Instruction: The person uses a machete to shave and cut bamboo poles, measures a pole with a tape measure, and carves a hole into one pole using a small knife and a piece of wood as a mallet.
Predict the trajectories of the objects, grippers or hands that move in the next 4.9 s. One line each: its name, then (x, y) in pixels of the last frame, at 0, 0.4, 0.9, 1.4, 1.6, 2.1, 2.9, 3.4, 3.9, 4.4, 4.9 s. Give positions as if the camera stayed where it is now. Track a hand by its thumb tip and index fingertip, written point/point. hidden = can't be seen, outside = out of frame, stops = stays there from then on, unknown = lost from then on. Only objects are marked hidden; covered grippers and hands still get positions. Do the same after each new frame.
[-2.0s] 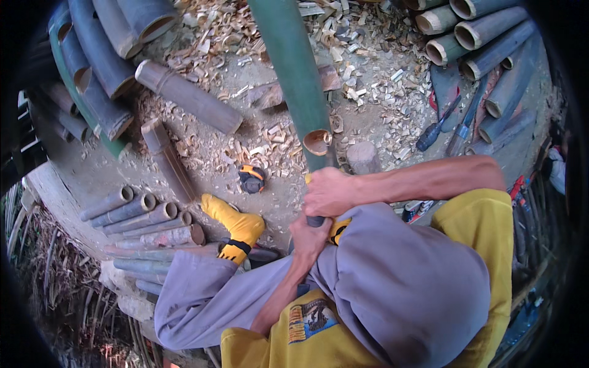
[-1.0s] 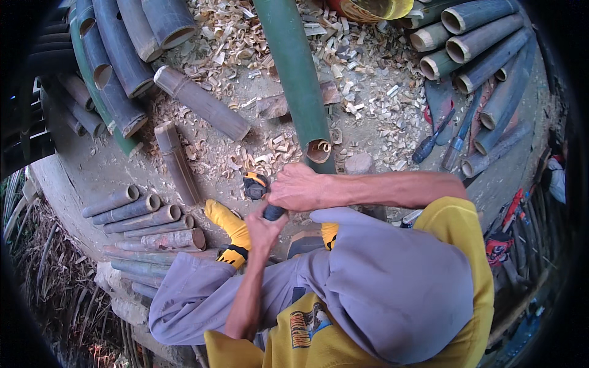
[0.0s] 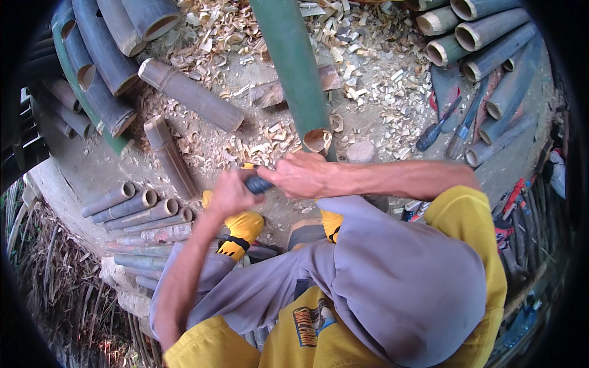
curved knife with black wrapped handle: (279, 173) (315, 189) (277, 144) (270, 178) (350, 130) (358, 157) (364, 135) (349, 166) (355, 149) (350, 107) (353, 29)
left hand: (261, 196)/(256, 177) (316, 213)/(307, 204) (236, 151)/(235, 138) (266, 206)/(256, 198) (355, 207)/(333, 162) (352, 141)/(357, 149) (347, 131)/(361, 122) (346, 154)/(356, 164) (349, 133)/(359, 140) (328, 139)/(347, 137) (213, 88)/(191, 93)
right hand: (284, 181)/(271, 171) (316, 197)/(311, 194) (277, 150)/(267, 134) (305, 183)/(291, 151) (339, 178)/(338, 127) (364, 175)/(359, 146) (380, 125)/(355, 126) (362, 183)/(345, 155) (365, 159)/(359, 138) (355, 119)/(352, 110) (362, 47)/(367, 21)

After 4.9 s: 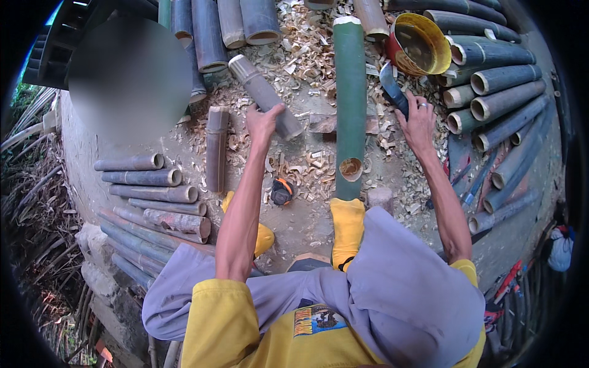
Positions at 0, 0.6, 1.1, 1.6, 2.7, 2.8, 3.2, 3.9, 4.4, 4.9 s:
curved knife with black wrapped handle: (398, 96) (405, 107) (405, 107) (405, 107) (403, 113) (407, 119) (458, 72) (400, 201) (378, 197) (365, 199)
short grey-brown bamboo tube: (265, 97) (341, 145) (375, 154) (373, 172) (355, 208) (355, 209) (358, 212) (297, 112) stops
left hand: (280, 106)/(258, 104) (350, 143)/(342, 119) (373, 199)/(377, 156) (371, 207)/(376, 169) (379, 230)/(376, 193) (383, 229)/(380, 194) (392, 221)/(388, 198) (371, 190)/(366, 181) (377, 189)/(388, 194) (366, 185)/(372, 193)
right hand: (401, 111)/(409, 92) (343, 197)/(367, 163) (357, 182)/(364, 157) (395, 208)/(416, 173) (409, 137)/(419, 117) (409, 138)/(420, 119) (455, 72)/(459, 71) (398, 214)/(394, 182) (395, 210)/(378, 185) (371, 215)/(363, 188)

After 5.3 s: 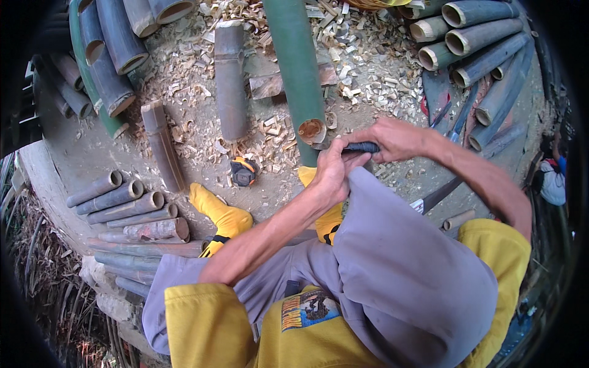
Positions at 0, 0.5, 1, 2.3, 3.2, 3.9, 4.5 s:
curved knife with black wrapped handle: (352, 147) (349, 151) (271, 169) (375, 138) (347, 131) (318, 140) (262, 140)
left hand: (343, 138)/(358, 141) (345, 179)/(336, 153) (241, 191)/(237, 168) (370, 197)/(354, 158) (327, 126)/(346, 116) (320, 176)/(311, 152) (241, 154)/(236, 138)
right hand: (372, 160)/(342, 141) (341, 174)/(335, 138) (275, 177)/(257, 158) (364, 167)/(369, 135) (360, 144)/(349, 122) (342, 167)/(329, 140) (269, 147)/(249, 129)

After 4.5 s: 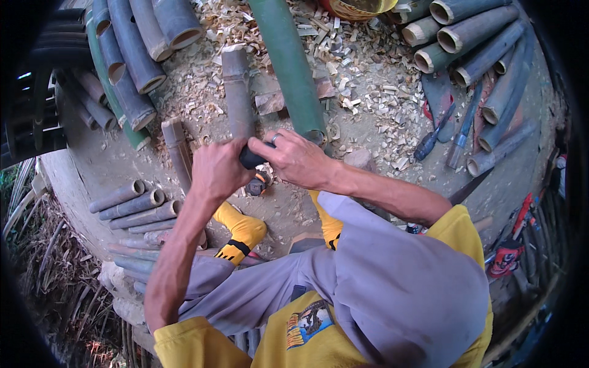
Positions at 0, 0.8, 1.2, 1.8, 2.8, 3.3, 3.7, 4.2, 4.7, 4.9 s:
curved knife with black wrapped handle: (267, 152) (342, 74) (348, 62) stops
short grey-brown bamboo tube: (238, 94) (238, 94) (235, 105) (336, 141) (302, 177) (330, 185) (343, 178) (358, 207) (181, 96) (181, 96)
left hand: (249, 165)/(244, 150) (273, 124)/(242, 104) (244, 96)/(230, 81) (334, 171)/(327, 130) (328, 166)/(307, 127) (357, 181)/(341, 139) (358, 168)/(343, 150) (366, 191)/(346, 153) (219, 117)/(200, 103) (236, 127)/(226, 113)
right hand: (274, 157)/(255, 142) (345, 106)/(355, 82) (336, 104)/(345, 76) (319, 149)/(315, 131) (289, 188)/(298, 166) (324, 195)/(312, 169) (319, 177)/(320, 182) (380, 207)/(369, 158) outside outside

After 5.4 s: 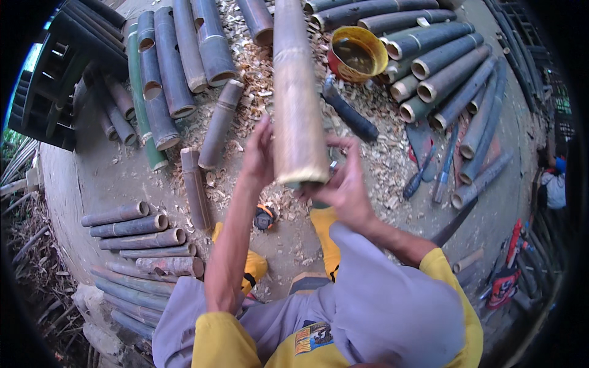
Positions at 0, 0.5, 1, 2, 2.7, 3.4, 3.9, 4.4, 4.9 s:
green bamboo pole with carved hole: (311, 191) (311, 191) (311, 191) (311, 168) (309, 139) (293, 182) (291, 183) (293, 172) (293, 174)
long tan bamboo pole: (297, 92) (245, 151) (154, 166) (256, 139) (239, 152) (268, 169) stops
left hand: (264, 117)/(291, 119) (267, 162)/(252, 123) (168, 153)/(148, 103) (260, 206)/(250, 182) (244, 195)/(232, 163) (245, 230)/(245, 199) (248, 236)/(239, 200) (277, 239)/(238, 207) (277, 241)/(237, 210)
right hand: (303, 182)/(322, 134) (363, 216)/(364, 197) (416, 219)/(416, 205) (324, 183)/(330, 162) (294, 114)/(313, 98) (277, 206)/(287, 190) (272, 207)/(289, 191) (311, 141)/(335, 120) (318, 102)/(319, 77)

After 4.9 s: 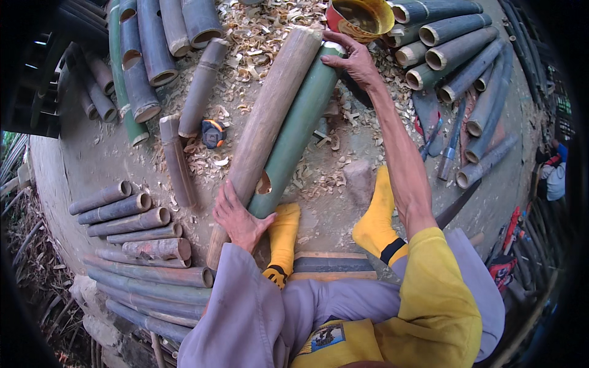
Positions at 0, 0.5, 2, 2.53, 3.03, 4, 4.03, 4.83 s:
curved knife with black wrapped handle: (354, 89) (354, 89) (311, 179) (363, 68) (324, 173) (280, 199) (279, 199) (293, 186)
green bamboo pole with carved hole: (292, 140) (292, 144) (268, 181) (294, 140) (282, 163) (253, 191) (252, 192) (262, 180)
long tan bamboo pole: (262, 132) (265, 135) (256, 152) (265, 130) (260, 150) (253, 165) (253, 166) (255, 158)
left hand: (272, 217)/(227, 181) (278, 212)/(230, 180) (268, 196)/(237, 171) (277, 210)/(229, 182) (279, 208)/(232, 177) (283, 207)/(235, 178) stops
right hand: (323, 60)/(324, 34) (351, 55)/(354, 39) (319, 166)/(315, 155) (352, 44)/(351, 44) (323, 168)/(311, 147) (293, 200)/(283, 188) (293, 201)/(283, 188) (304, 180)/(289, 163)

